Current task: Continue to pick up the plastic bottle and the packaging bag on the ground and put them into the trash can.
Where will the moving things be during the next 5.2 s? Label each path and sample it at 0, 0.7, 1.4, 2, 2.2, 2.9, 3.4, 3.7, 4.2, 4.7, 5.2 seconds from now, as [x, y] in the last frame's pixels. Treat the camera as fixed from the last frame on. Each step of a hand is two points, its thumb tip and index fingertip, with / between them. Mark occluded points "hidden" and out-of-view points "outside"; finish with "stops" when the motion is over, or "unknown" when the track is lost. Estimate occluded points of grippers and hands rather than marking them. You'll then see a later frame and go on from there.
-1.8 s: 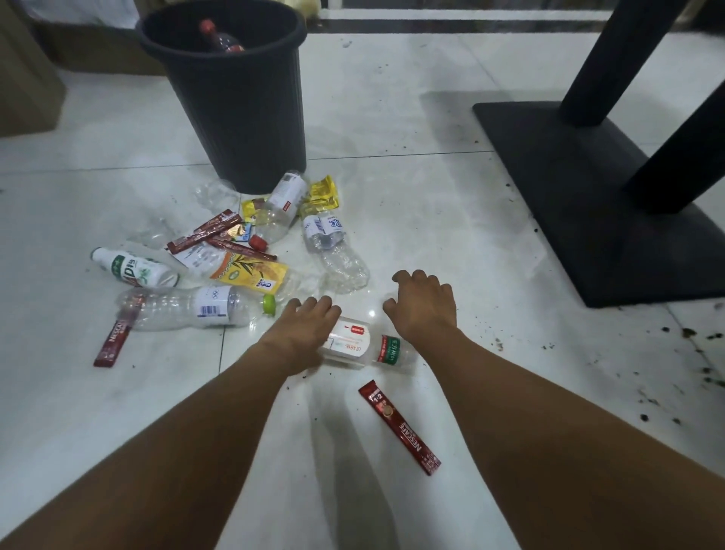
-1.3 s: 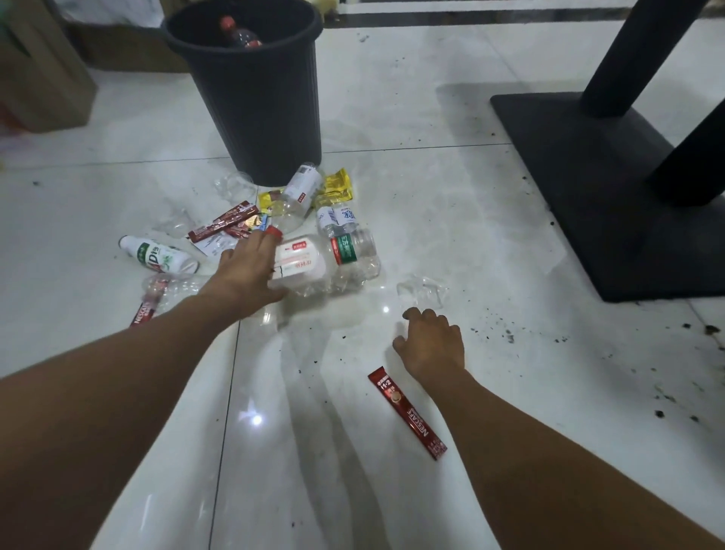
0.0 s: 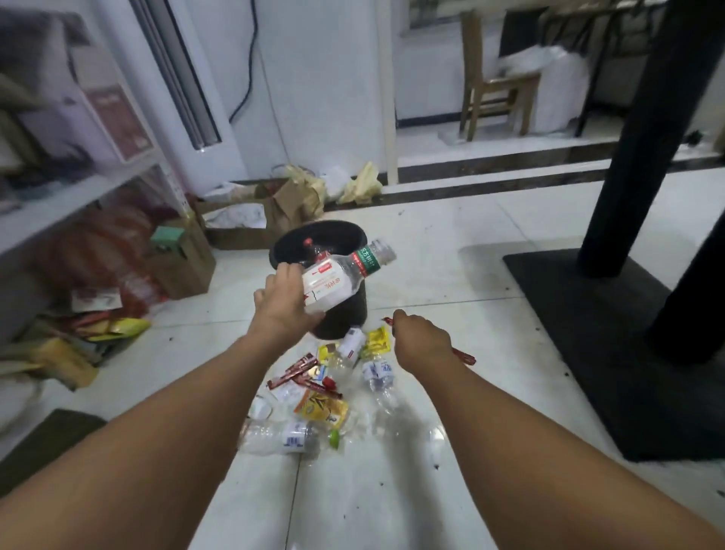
clear bottle with white and green labels: [340, 276] [290, 207] [312, 241] [299, 255] stops
red Nescafe stick sachet: [431, 340] [353, 186] [328, 190] [319, 198] [323, 225] hidden hidden hidden hidden hidden hidden
left hand: [322, 310]/[305, 272] [282, 239]/[260, 208] [298, 251]/[302, 219] [296, 238]/[294, 223] [287, 239]/[285, 226] [296, 242]/[291, 222] [312, 295]/[306, 273] [336, 328]/[331, 304] [371, 383]/[366, 361] [380, 429]/[378, 405] [382, 429]/[380, 404]
right hand: [406, 337]/[400, 322] [367, 200]/[365, 198] [338, 197]/[338, 195] [319, 205]/[328, 205] [326, 231]/[330, 215] [325, 229]/[329, 214] [346, 284]/[351, 262] [370, 314]/[375, 290] [395, 382]/[399, 360] [417, 429]/[421, 402] [433, 466]/[428, 421]

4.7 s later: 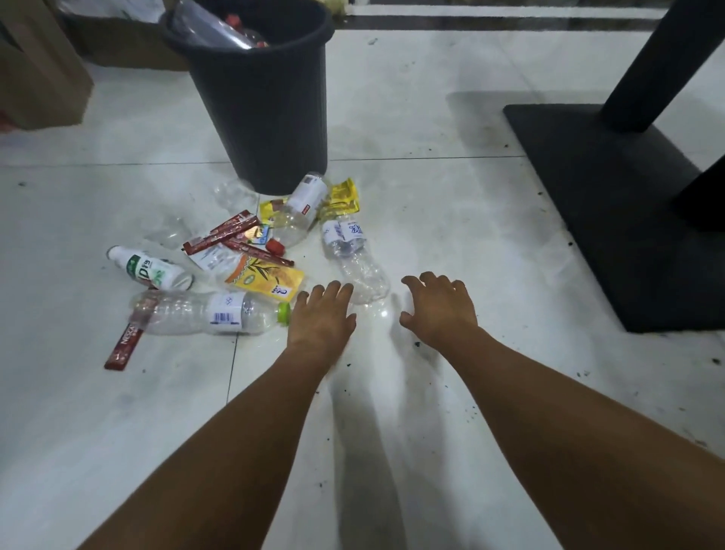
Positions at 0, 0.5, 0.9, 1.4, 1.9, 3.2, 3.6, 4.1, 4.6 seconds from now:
small clear plastic cup: hidden hidden [395, 335] [358, 320] [335, 295] outside hidden outside outside
clear bottle with green cap: [208, 312] [208, 312] [208, 312] [196, 315] [217, 327] [67, 20] outside outside [199, 5]
left hand: [352, 307]/[348, 278] [354, 308]/[350, 278] [346, 310]/[343, 279] [286, 323]/[268, 276] [242, 343]/[241, 286] [136, 50]/outside outside outside [214, 9]/outside
right hand: [401, 307]/[406, 275] [417, 350]/[412, 299] [394, 353]/[402, 319] [376, 322]/[372, 289] [346, 300]/[344, 266] outside outside outside outside

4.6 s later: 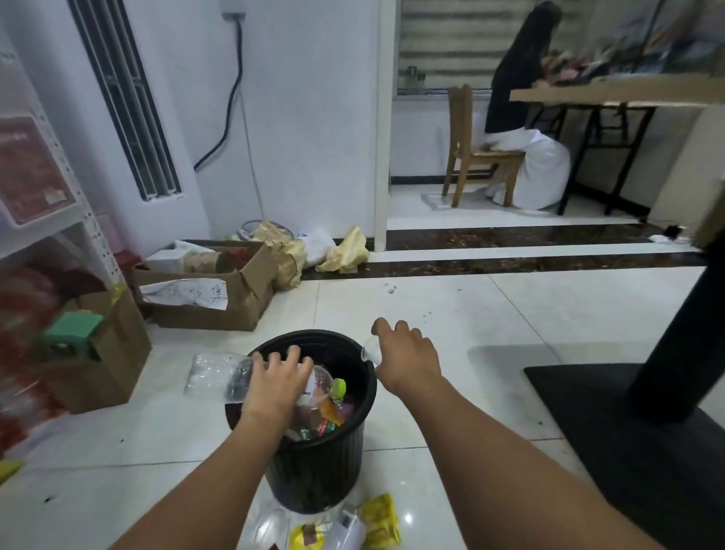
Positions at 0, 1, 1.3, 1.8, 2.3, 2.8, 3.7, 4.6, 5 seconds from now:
small clear plastic cup: [373, 352] [332, 371] hidden hidden hidden hidden hidden hidden hidden
clear bottle with green cap: [266, 381] [319, 351] stops
left hand: [281, 407]/[304, 348] [277, 366]/[274, 341] [268, 369]/[264, 347] [269, 363]/[262, 345] [281, 395]/[274, 375] [293, 526]/[279, 485] outside outside outside
right hand: [385, 361]/[377, 326] [331, 381]/[336, 332] [313, 395]/[321, 344] [313, 373]/[324, 347] [343, 414]/[353, 394] [428, 507]/[422, 459] outside outside outside

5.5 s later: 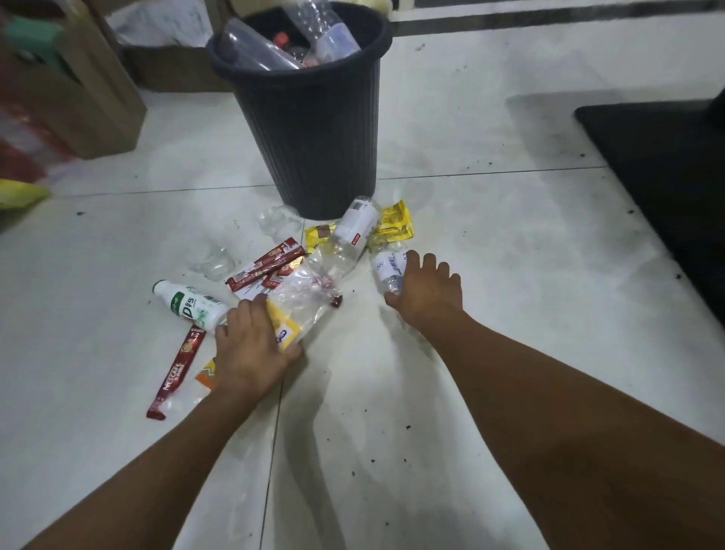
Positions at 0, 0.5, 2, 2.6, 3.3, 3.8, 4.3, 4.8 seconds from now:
clear packaging bag with yellow-orange print: [272, 327] [287, 308] outside outside [300, 70] [283, 40] [258, 51] [258, 51]
crumpled clear bottle with blue-white label: [391, 270] [400, 285] outside outside outside outside [298, 30] [285, 19]
left hand: [299, 339]/[264, 300] [317, 319]/[280, 272] outside [304, 11]/outside [333, 66]/[336, 74] outside outside [173, 18]/[179, 2]
right hand: [386, 290]/[412, 255] [386, 321]/[413, 267] outside outside outside outside [266, 25]/outside outside

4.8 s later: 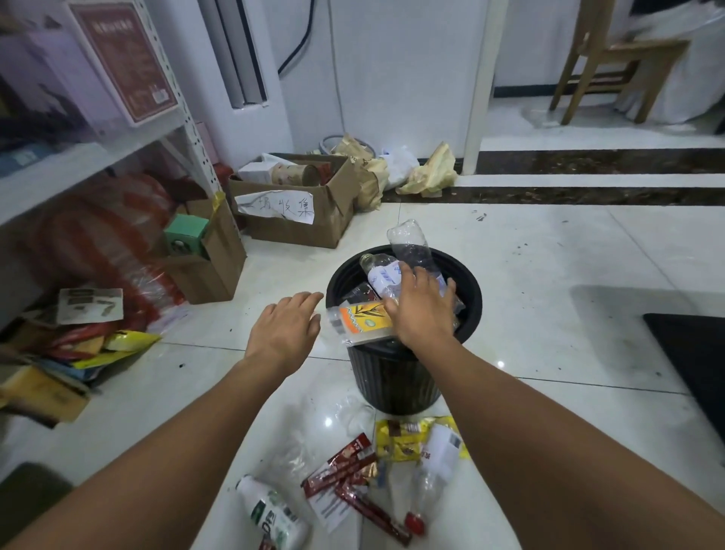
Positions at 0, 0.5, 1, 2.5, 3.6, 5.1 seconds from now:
red Nescafe stick sachet: [267, 543] [267, 543] [267, 543] outside outside [398, 325]
white AD milk bottle: [272, 513] [272, 513] [272, 513] [272, 513] [280, 521] [467, 262]
left hand: [316, 310]/[320, 287] [323, 356]/[318, 323] [306, 460]/[298, 423] outside/[236, 549] outside [393, 322]/[396, 304]
right hand: [386, 289]/[405, 258] [419, 311]/[428, 283] [399, 411]/[404, 371] [284, 497]/[293, 466] [294, 544]/[294, 504] [466, 285]/[489, 253]

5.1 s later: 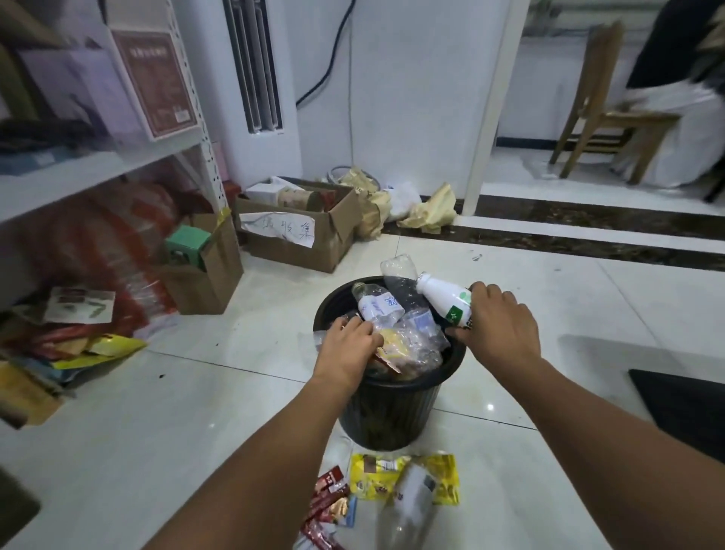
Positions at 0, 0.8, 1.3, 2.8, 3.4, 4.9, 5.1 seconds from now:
red Nescafe stick sachet: [379, 356] [361, 350] stops
white AD milk bottle: [451, 302] [411, 308] [409, 313] [420, 327] stops
red Nescafe stick sachet: [321, 538] [321, 538] [321, 538] outside outside [339, 484] [331, 390]
clear bottle with red cap: [407, 507] [407, 507] [407, 507] [407, 507] [402, 520] [470, 448] [504, 377]
left hand: [375, 353]/[380, 336] [349, 319]/[352, 305] [344, 324]/[344, 301] outside/[349, 532] outside/[342, 529] [361, 477]/[360, 463] [356, 395]/[382, 362]
right hand: [448, 324]/[472, 295] [410, 320]/[427, 300] [415, 328]/[425, 305] [419, 496]/[405, 455] [418, 519]/[401, 471] [443, 470]/[455, 420] [469, 398]/[489, 346]

